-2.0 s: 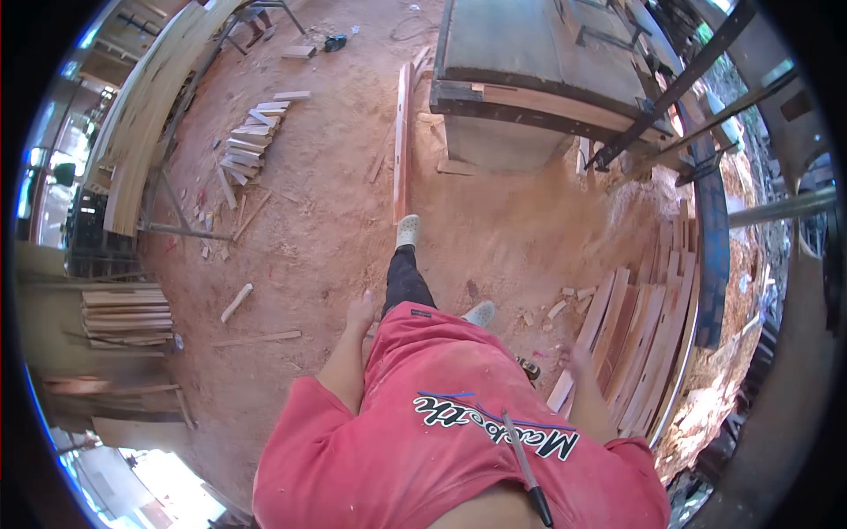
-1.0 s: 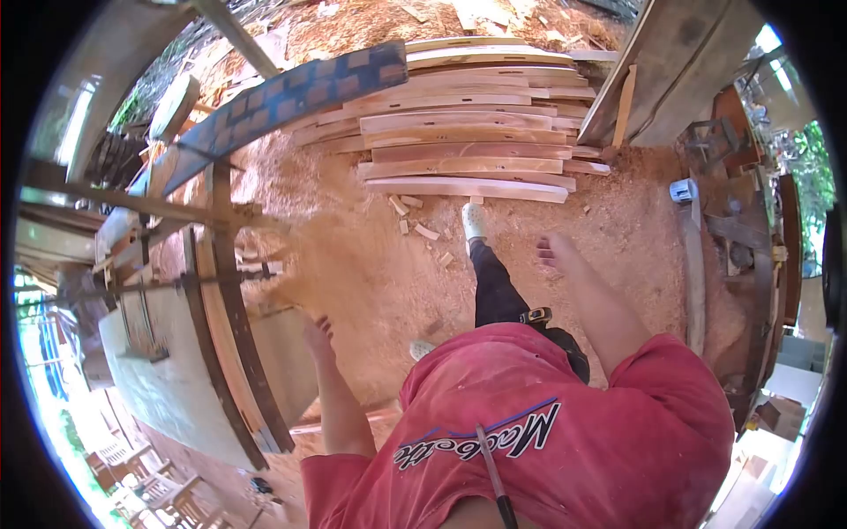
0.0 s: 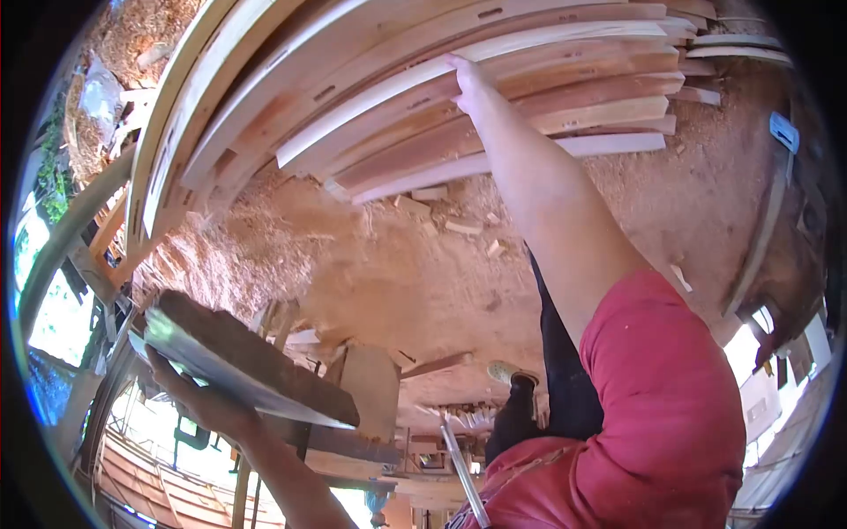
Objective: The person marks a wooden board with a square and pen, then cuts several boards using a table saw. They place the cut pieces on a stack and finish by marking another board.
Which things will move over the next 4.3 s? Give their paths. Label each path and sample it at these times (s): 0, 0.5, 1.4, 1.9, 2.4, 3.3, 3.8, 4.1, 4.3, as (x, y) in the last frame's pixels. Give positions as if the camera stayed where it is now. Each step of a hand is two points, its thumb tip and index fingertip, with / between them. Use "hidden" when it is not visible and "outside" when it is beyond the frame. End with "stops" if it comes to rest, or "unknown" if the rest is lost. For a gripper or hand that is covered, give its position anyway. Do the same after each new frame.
pale pinkish wooden board with mortise slots: (457, 69) (573, 278) outside outside outside outside (278, 526) (275, 523) (275, 520)
left hand: (176, 365)/(151, 347) (255, 404)/(229, 367) (412, 526)/outside (376, 508)/(386, 491) (344, 520)/(336, 514) (299, 498)/(297, 490) (300, 489)/(301, 478) stops
right hand: (446, 54)/(460, 66) (591, 281)/(575, 258) outside outside outside outside outside outside outside/(283, 527)

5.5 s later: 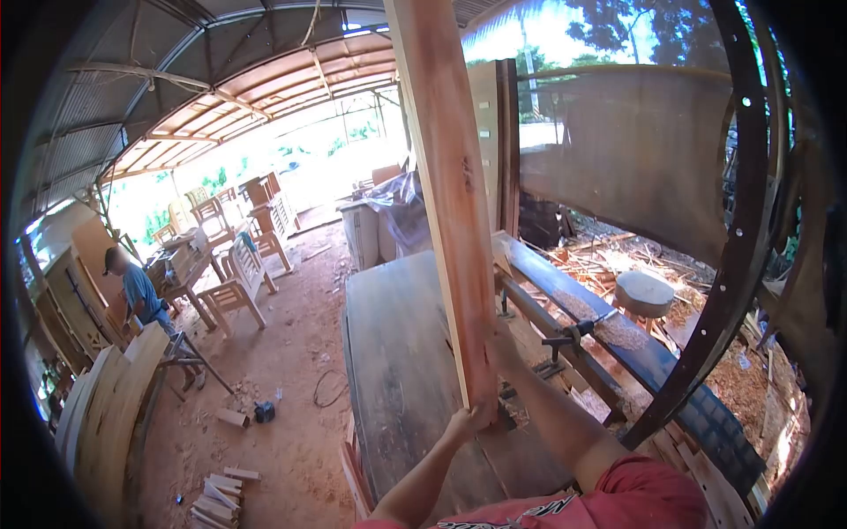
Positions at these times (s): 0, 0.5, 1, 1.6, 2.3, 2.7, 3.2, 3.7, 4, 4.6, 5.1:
pale pinkish wooden board with mortise slots: (454, 198) (396, 226) (418, 315) (335, 515) (360, 520) (373, 506) outside stops
left hand: (481, 398)/(479, 414) (446, 410)/(451, 418) outside outside outside outside outside outside outside outside outside
right hand: (475, 322)/(471, 320) (437, 345)/(461, 323) (393, 357)/(414, 345) (297, 519)/(307, 525) outside outside unknown

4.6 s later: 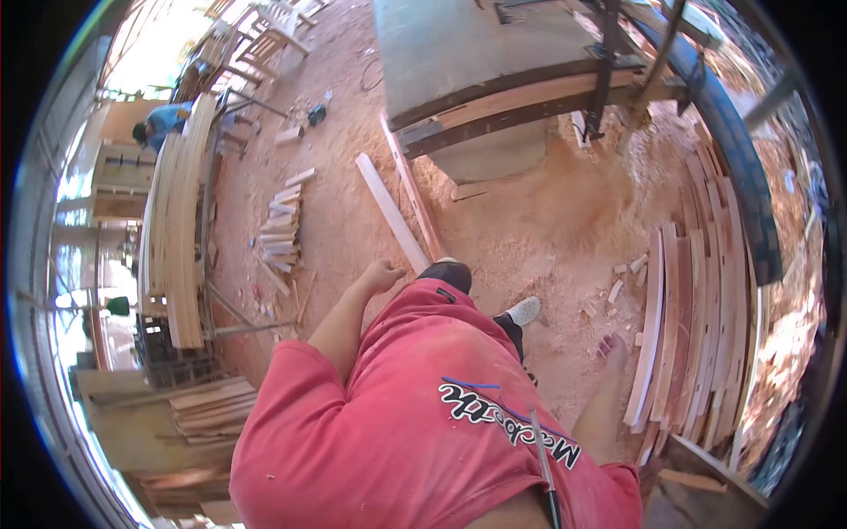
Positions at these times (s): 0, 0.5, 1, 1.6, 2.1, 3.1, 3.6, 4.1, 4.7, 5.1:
orange-yellow wooden board with mortise slots: (680, 331) (680, 331) (680, 331) (680, 331) (680, 331) (677, 351) (664, 347) (659, 303) (692, 95) (611, 34)
left hand: (406, 270)/(391, 274) (399, 278)/(388, 278) (628, 186)/(617, 200) (680, 255)/(664, 254) (696, 210)/(687, 211) (668, 260)/(655, 256) (556, 310)/(537, 309) (458, 310)/(482, 298) (489, 192)/(507, 197) (477, 146)/(495, 150)
right hand: (614, 335)/(609, 336) (589, 353)/(583, 355) (655, 400)/(650, 397) (638, 358)/(630, 363) (623, 345)/(617, 347) (680, 372)/(671, 361) (694, 361)/(685, 342) (738, 321)/(724, 296) (744, 75)/(743, 59) unknown

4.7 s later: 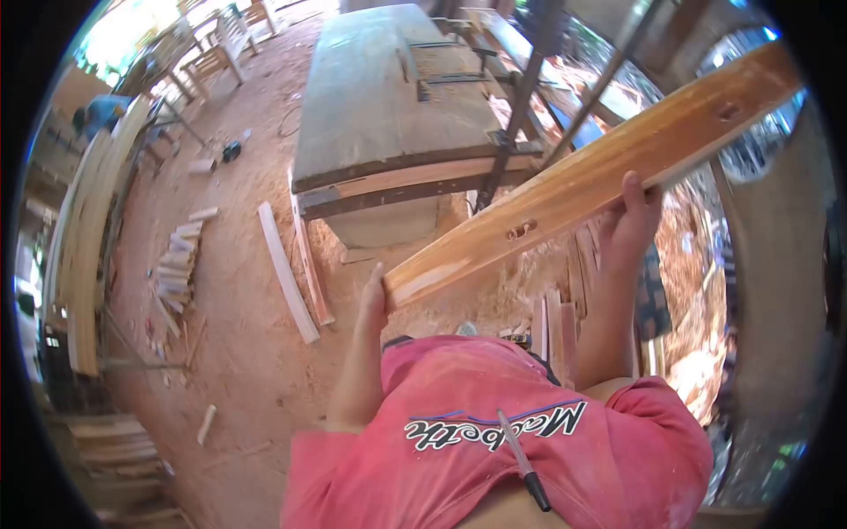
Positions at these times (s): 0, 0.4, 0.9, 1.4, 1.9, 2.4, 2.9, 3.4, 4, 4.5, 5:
orange-yellow wooden board with mortise slots: (582, 183) (521, 129) (489, 41) (469, 10) (423, 1) outside outside outside (411, 10) (405, 19) (405, 25)
left hand: (374, 264)/(391, 269) (369, 219)/(385, 224) (354, 138)/(370, 143) (355, 174)/(373, 177) (322, 169)/(333, 166) (376, 94)/(372, 104) (401, 72)/(390, 85) (407, 65)/(398, 81) (409, 60)/(404, 75) (408, 51)/(403, 67) (407, 48)/(402, 62)
right hand: (632, 172)/(638, 155) (542, 21)/(576, 37) outside outside outside outside outside outside outside stops

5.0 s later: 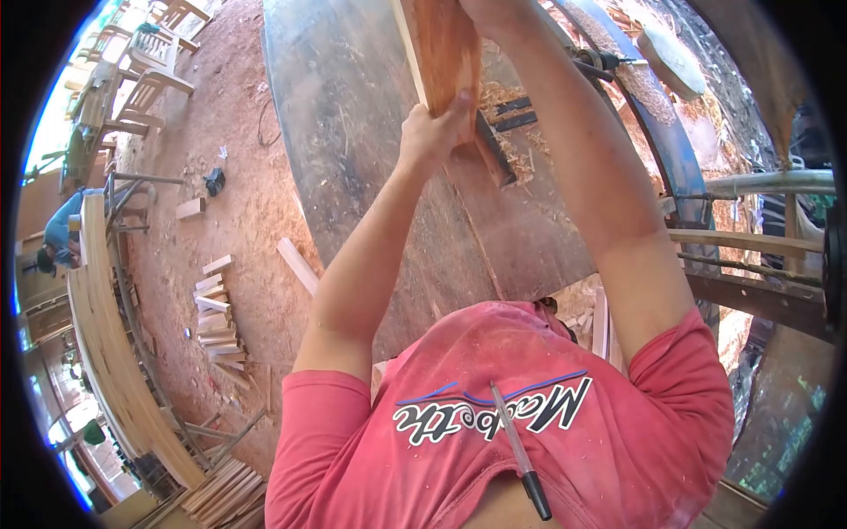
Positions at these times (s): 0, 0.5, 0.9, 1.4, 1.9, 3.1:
orange-yellow wooden board with mortise slots: (437, 20) (433, 26) (425, 12) outside outside outside
left hand: (468, 94)/(452, 106) (463, 85)/(445, 98) (458, 72)/(440, 89) (452, 62)/(440, 83) (447, 55)/(433, 75) (434, 37)/(417, 58)

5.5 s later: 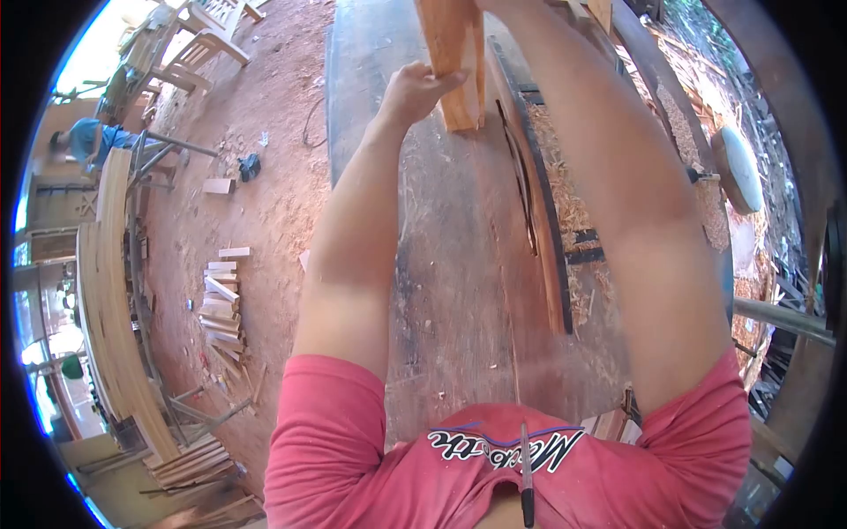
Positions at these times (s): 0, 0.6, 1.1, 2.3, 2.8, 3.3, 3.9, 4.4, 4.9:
orange-yellow wooden board with mortise slots: hidden (288, 193) outside outside outside (244, 514) hidden (661, 407) (650, 165)

